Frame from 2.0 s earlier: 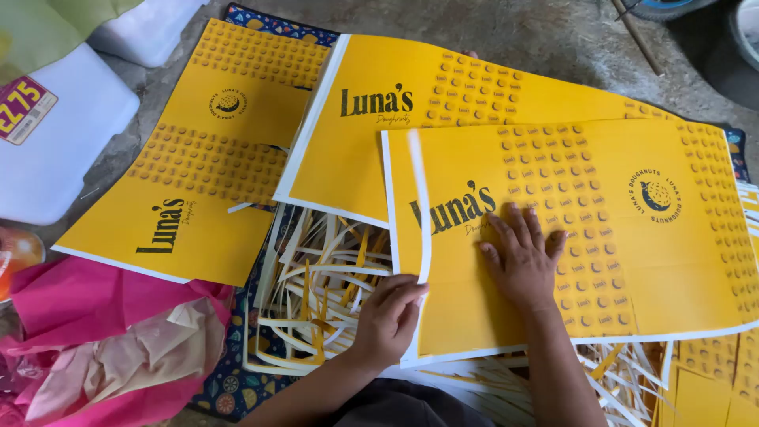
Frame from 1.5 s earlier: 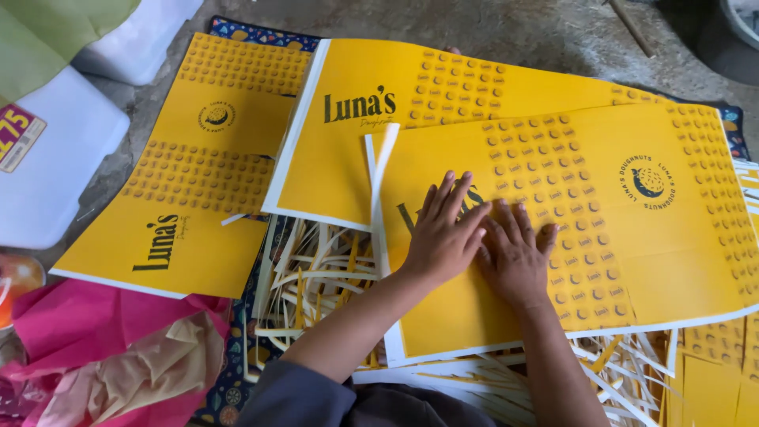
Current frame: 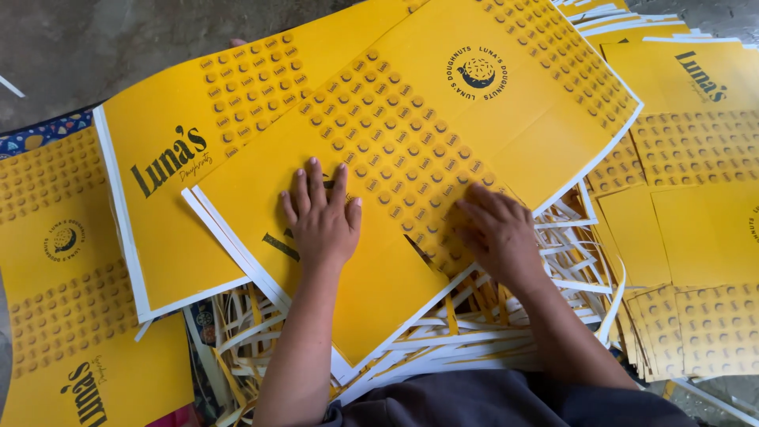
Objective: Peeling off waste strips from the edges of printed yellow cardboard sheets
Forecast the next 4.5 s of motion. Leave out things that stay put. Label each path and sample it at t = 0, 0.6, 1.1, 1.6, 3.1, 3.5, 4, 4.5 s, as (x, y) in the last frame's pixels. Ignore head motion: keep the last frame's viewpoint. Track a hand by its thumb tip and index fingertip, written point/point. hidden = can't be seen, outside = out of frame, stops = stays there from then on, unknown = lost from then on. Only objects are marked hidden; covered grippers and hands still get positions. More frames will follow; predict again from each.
long white cardboard edge strip: (457, 281) (457, 281) (457, 281) (457, 281) (443, 289) (416, 322) (389, 348) (395, 353)
right hand: (464, 234)/(460, 201) (445, 194)/(453, 162) (480, 196)/(503, 165) (487, 228)/(525, 195) (457, 274)/(457, 266) (448, 294)/(441, 292) (395, 351)/(385, 349) (395, 382)/(381, 371)

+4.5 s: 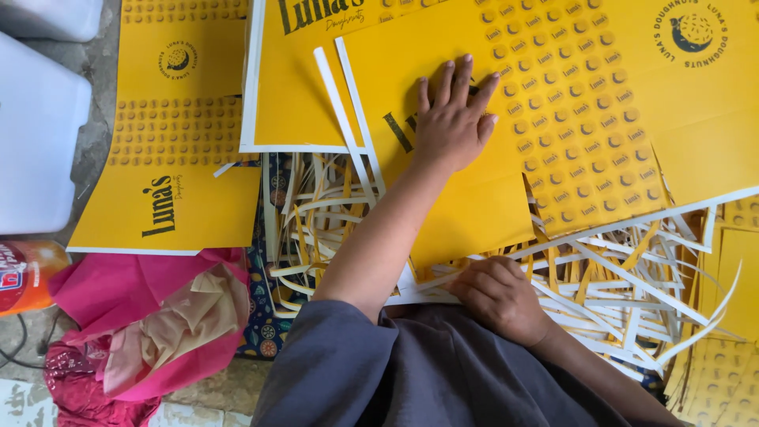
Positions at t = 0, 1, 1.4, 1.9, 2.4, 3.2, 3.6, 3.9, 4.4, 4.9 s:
yellow printed cardboard sheet: (584, 104) (580, 131) (579, 132) (576, 136) (585, 145) (480, 155) stops
long white cardboard edge strip: (528, 251) (615, 255) (631, 263) (637, 264) (693, 266) (593, 268) (608, 275) (613, 278) (624, 296) (639, 290)
left hand: (495, 114)/(495, 72) (479, 116)/(486, 79) (474, 118)/(480, 78) (470, 118)/(477, 78) (480, 110)/(478, 64) (521, 132)/(515, 85) (520, 132)/(515, 87) (519, 133)/(514, 86) (515, 136)/(514, 88) (513, 136)/(512, 90)
right hand: (458, 297)/(448, 283) (561, 253)/(556, 253) (595, 260)/(602, 248) (616, 247)/(622, 240) (641, 255)/(628, 253) (568, 265)/(579, 258) (577, 278)/(585, 273) (589, 275)/(590, 273) (600, 298)/(601, 299) (618, 292)/(634, 280)

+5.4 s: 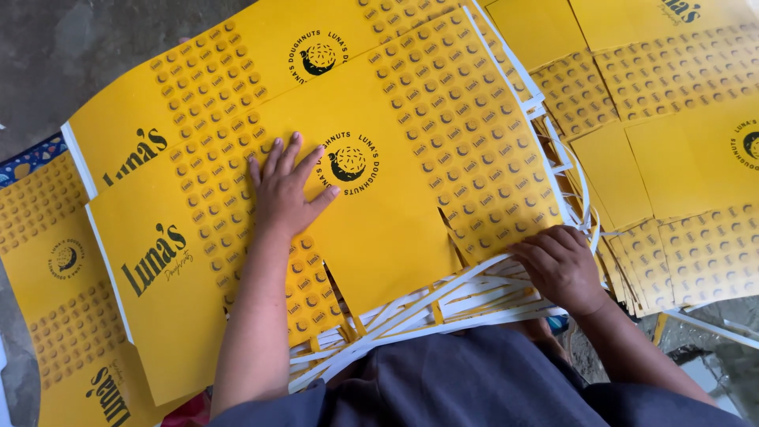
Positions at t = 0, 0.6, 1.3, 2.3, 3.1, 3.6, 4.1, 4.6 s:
long white cardboard edge strip: (480, 268) (490, 268) (512, 273) (527, 337) (530, 344) (523, 337) (523, 287) (519, 313)
left hand: (339, 186)/(321, 149) (339, 187)/(322, 150) (335, 192)/(322, 152) (333, 203)/(331, 168) (333, 210)/(334, 174) stops
right hand: (511, 253)/(512, 247) (532, 222)/(537, 207) (540, 225)/(542, 206) (551, 289)/(539, 287) (546, 258)/(536, 260) (548, 261)/(538, 255) (544, 202)/(537, 198) (530, 198)/(540, 201)

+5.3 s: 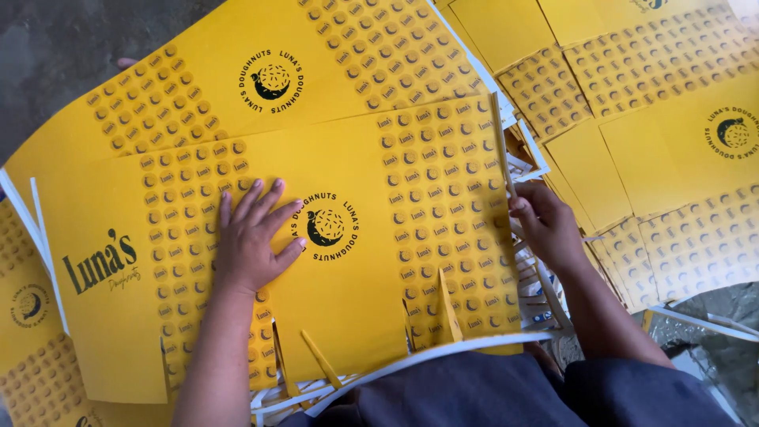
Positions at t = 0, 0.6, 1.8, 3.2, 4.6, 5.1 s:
yellow printed cardboard sheet: (288, 261) (288, 259) (286, 257) (628, 119) (564, 159) (564, 159)
long white cardboard edge strip: (504, 339) (499, 314) (489, 307) (489, 307) hidden hidden
left hand: (302, 241)/(300, 205) (301, 239)/(299, 204) (303, 240)/(300, 204) (477, 331)/(497, 305) (293, 338)/(276, 321) (257, 356)/(219, 350)
right hand: (513, 196)/(508, 192) (511, 181)/(511, 175) (516, 228)/(523, 196) (707, 284)/(719, 289) (578, 214)/(614, 181) (324, 234)/(309, 197)

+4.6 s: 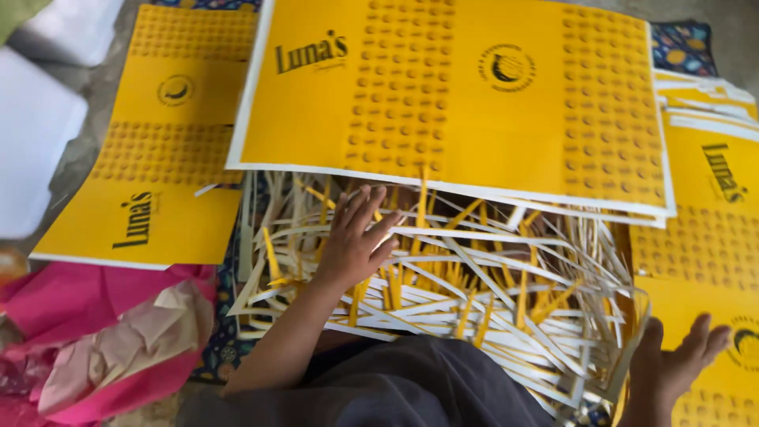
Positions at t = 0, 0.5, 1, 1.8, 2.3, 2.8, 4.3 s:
yellow printed cardboard sheet: (457, 101) (457, 101) (457, 101) (454, 102) (455, 101) (479, 105) (479, 35)
long white cardboard edge strip: hidden hidden hidden hidden hidden (288, 136) (421, 21)
left hand: (395, 237)/(401, 213) (357, 230)/(349, 200) (342, 203)/(336, 177) (347, 185)/(343, 151) (346, 158)/(353, 153) (367, 198)/(355, 182) (361, 171)/(350, 148)
right hand: (656, 323)/(708, 317) (462, 188)/(475, 155) (470, 198)/(475, 166) (483, 170)/(483, 161) (473, 193)/(472, 175) (448, 197)/(433, 191) (479, 136)/(473, 125)

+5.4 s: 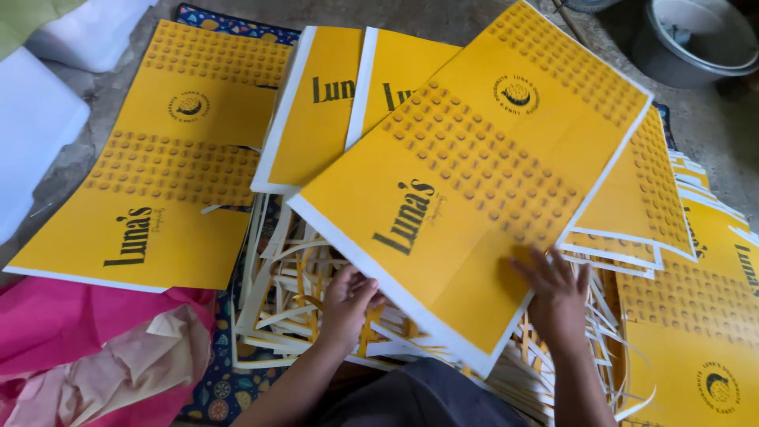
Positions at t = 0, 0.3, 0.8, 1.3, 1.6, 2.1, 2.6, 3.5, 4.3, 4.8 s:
yellow printed cardboard sheet: (480, 178) (499, 158) (505, 144) (508, 138) (521, 148) (523, 147) (524, 147) (529, 149) (533, 149) (542, 159)
long white cardboard edge strip: (385, 285) (422, 262) (426, 253) (414, 251) (399, 232) (408, 242) (411, 234) (405, 257) (397, 230) (387, 207)
left hand: (376, 282)/(375, 273) (414, 263)/(412, 258) (353, 208)/(358, 213) (348, 222)/(357, 227) (357, 219)/(364, 228) (406, 237)/(399, 238) (383, 244)/(381, 234) (413, 265)/(416, 271) (406, 246)/(402, 240) (402, 236)/(401, 253)
right hand: (545, 298)/(514, 259) (540, 254)/(524, 233) (450, 195)/(452, 165) (449, 184)/(453, 161) (451, 175)/(456, 153) (452, 173)/(456, 152) (452, 173)/(457, 152) (451, 168)/(458, 150) (507, 196)/(506, 167) (497, 187)/(505, 163)

